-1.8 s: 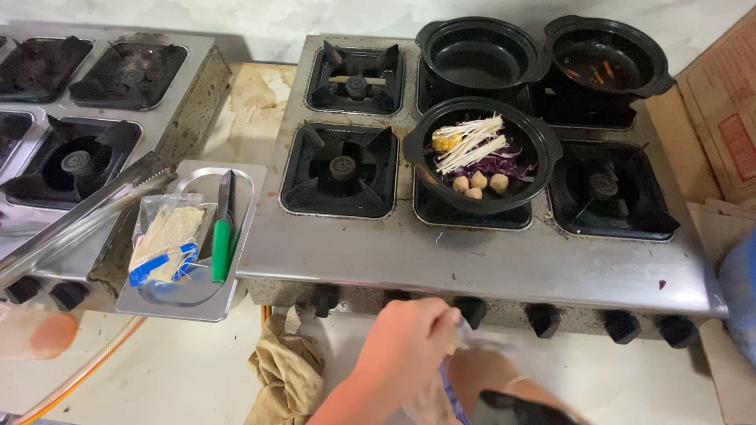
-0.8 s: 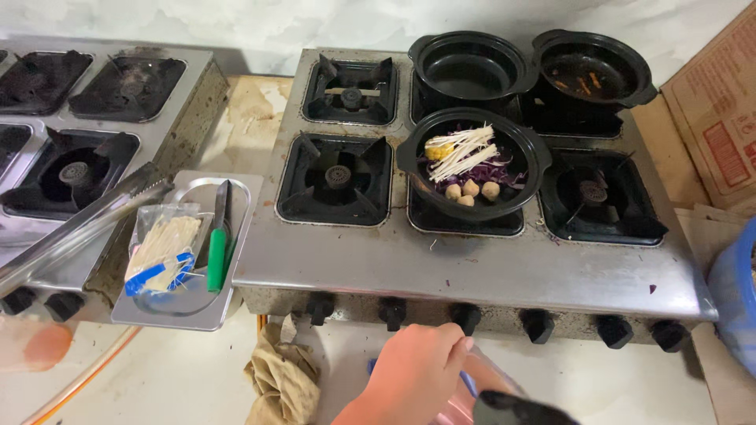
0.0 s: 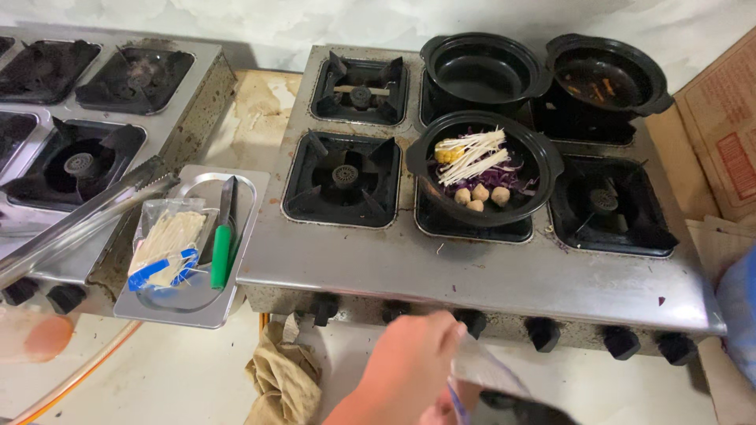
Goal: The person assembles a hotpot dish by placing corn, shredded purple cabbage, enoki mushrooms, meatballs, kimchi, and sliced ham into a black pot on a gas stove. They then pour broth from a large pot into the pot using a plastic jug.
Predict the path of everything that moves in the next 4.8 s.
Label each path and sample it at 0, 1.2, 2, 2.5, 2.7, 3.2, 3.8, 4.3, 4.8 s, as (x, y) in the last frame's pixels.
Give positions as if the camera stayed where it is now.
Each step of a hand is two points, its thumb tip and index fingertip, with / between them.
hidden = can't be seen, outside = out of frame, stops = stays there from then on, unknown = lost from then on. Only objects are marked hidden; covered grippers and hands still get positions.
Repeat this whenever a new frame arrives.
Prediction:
clear zip bag of meatballs: (472, 384) (462, 381) outside (132, 375) (93, 352) (100, 384) stops
packet of enoki mushrooms: (170, 244) (170, 244) (170, 244) (170, 244) (170, 244) (193, 229) (393, 306) outside hidden
left hand: (459, 327)/(445, 343) (432, 311)/(426, 333) (382, 375)/(371, 399) (35, 332)/(65, 356) (10, 296)/(32, 298) (205, 277)/(209, 234) (366, 384)/(378, 352) outside (421, 316)/(419, 311)

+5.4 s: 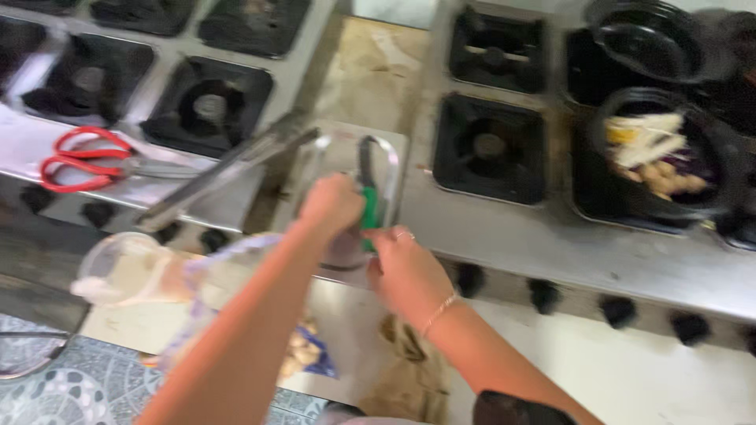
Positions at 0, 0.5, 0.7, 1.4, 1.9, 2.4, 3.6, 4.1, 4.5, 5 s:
green-handled knife: (367, 192) (373, 207) (425, 334) (395, 321) stops
steel pan lid: (345, 201) (350, 203) (349, 205) (97, 209) (49, 281) (41, 247) (202, 195) (194, 200) (194, 201) (199, 203)
metal tongs: (230, 171) (230, 171) (230, 171) (230, 171) (252, 153) (224, 159) (445, 226) (383, 232) (384, 232) (397, 214)
left hand: (353, 198)/(349, 197) (352, 206)/(342, 202) (350, 205)/(340, 204) (233, 176)/(251, 182) (121, 242)/(131, 234) (31, 235)/(53, 242) (201, 169)/(203, 212) (190, 174)/(191, 224) (194, 176)/(193, 227) (198, 189)/(189, 223)
right hand: (376, 264)/(365, 234) (371, 265)/(375, 252) (446, 371)/(442, 352) (414, 309)/(410, 294) (223, 184)/(197, 156) (259, 169)/(263, 153) (428, 235)/(442, 209) (404, 256)/(406, 235) (406, 248)/(398, 237) (405, 237)/(408, 210)

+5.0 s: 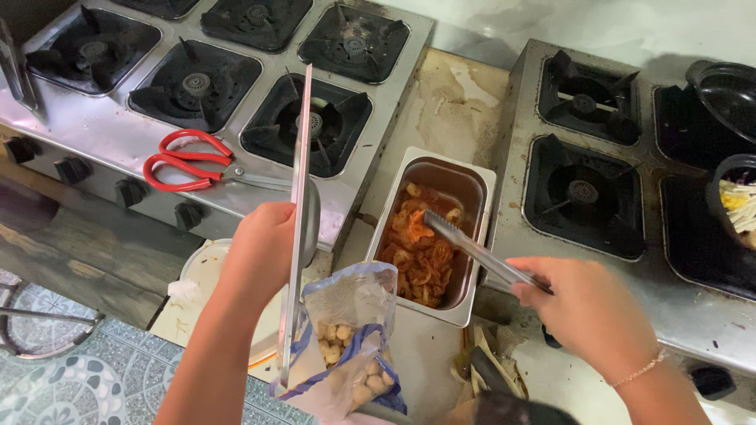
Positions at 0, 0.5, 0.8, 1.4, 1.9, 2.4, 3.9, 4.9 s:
steel pan lid: (301, 224) (423, 156) (593, 182) (682, 235) (494, 170) (287, 194) (677, 240) (447, 219)
metal tongs: (490, 257) (611, 226) outside outside (663, 228) (452, 268) outside (696, 274)
piece of kimchi: (416, 227) (483, 145) (688, 136) outside stops
left hand: (306, 211)/(291, 243) (427, 149)/(433, 172) (593, 161)/(606, 180) (685, 216)/(694, 230) (467, 150)/(481, 160) (273, 178)/(291, 184) (669, 225)/(672, 234) (446, 198)/(418, 204)
right hand: (508, 285)/(507, 256) (648, 294)/(641, 250) outside outside (689, 279)/(697, 246) (483, 286)/(484, 274) outside (658, 327)/(651, 301)

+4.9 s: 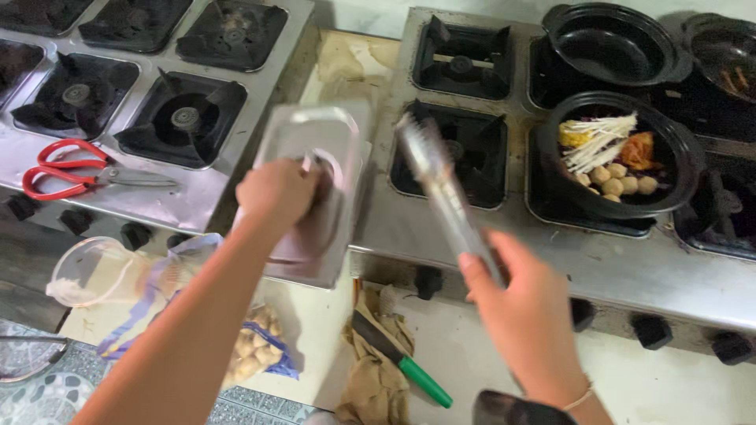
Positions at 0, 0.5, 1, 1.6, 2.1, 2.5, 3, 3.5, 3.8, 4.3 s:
clear zip bag of meatballs: (242, 331) (242, 331) (242, 331) (211, 354) (192, 252) (303, 236) (318, 284) hidden hidden hidden
steel pan lid: (310, 189) (315, 212) (304, 207) (322, 180) (322, 180) (322, 180) (322, 180) hidden hidden hidden
metal tongs: (449, 201) (330, 211) (289, 187) (286, 183) (302, 212) (321, 244) (356, 304) hidden hidden hidden
left hand: (320, 170)/(301, 180) (333, 199)/(320, 207) (308, 208)/(295, 207) (235, 307)/(228, 305) (194, 133)/(207, 153) (290, 162)/(303, 172) (307, 246)/(322, 244) outside outside unknown
right hand: (466, 258)/(475, 237) (377, 274)/(394, 234) (340, 242)/(348, 202) (331, 234)/(334, 200) (321, 260)/(327, 228) (330, 316)/(347, 265) outside outside outside unknown

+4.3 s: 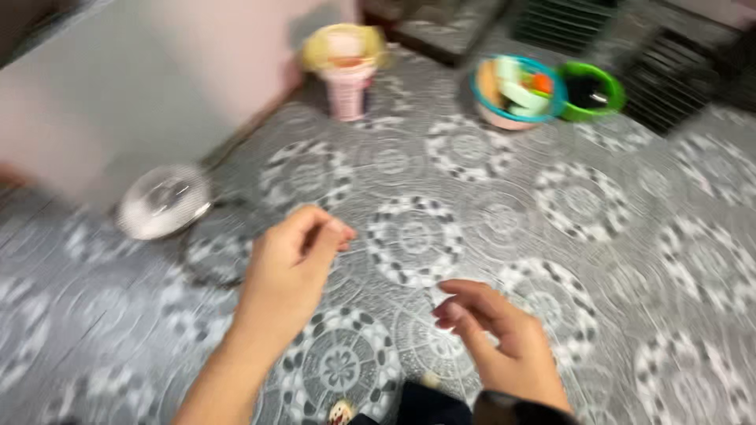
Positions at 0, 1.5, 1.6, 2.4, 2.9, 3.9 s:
left hand: (341, 225)/(346, 237) outside outside outside outside outside
right hand: (454, 308)/(443, 284) outside outside outside outside outside

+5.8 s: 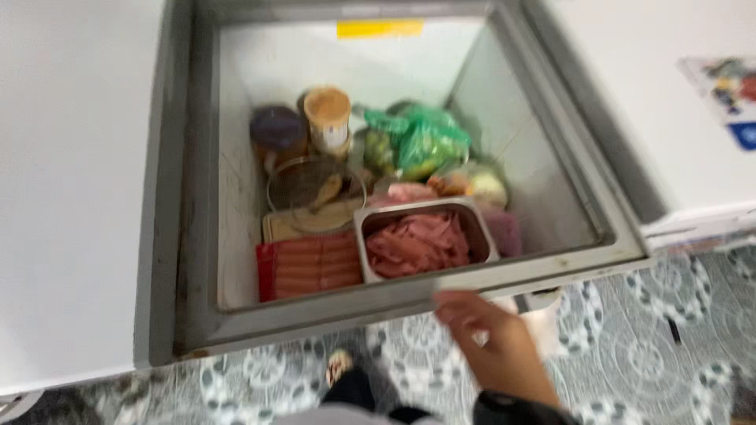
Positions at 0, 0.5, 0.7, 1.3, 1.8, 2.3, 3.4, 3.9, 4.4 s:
steel pan of sliced ham: (423, 242) (423, 242) (423, 242) (421, 236) (420, 194) (277, 299) (386, 241) (385, 258) (390, 255)
handful of ham slices: hidden hidden hidden hidden hidden hidden hidden (427, 202) (467, 175)
right hand: (447, 318)/(437, 294) (399, 284)/(392, 269) (352, 274)/(345, 263) (469, 230)/(463, 227) (490, 185)/(492, 188) (380, 208)/(390, 210) (378, 253)/(359, 209) (414, 189)/(406, 193) (458, 121)/(436, 132)

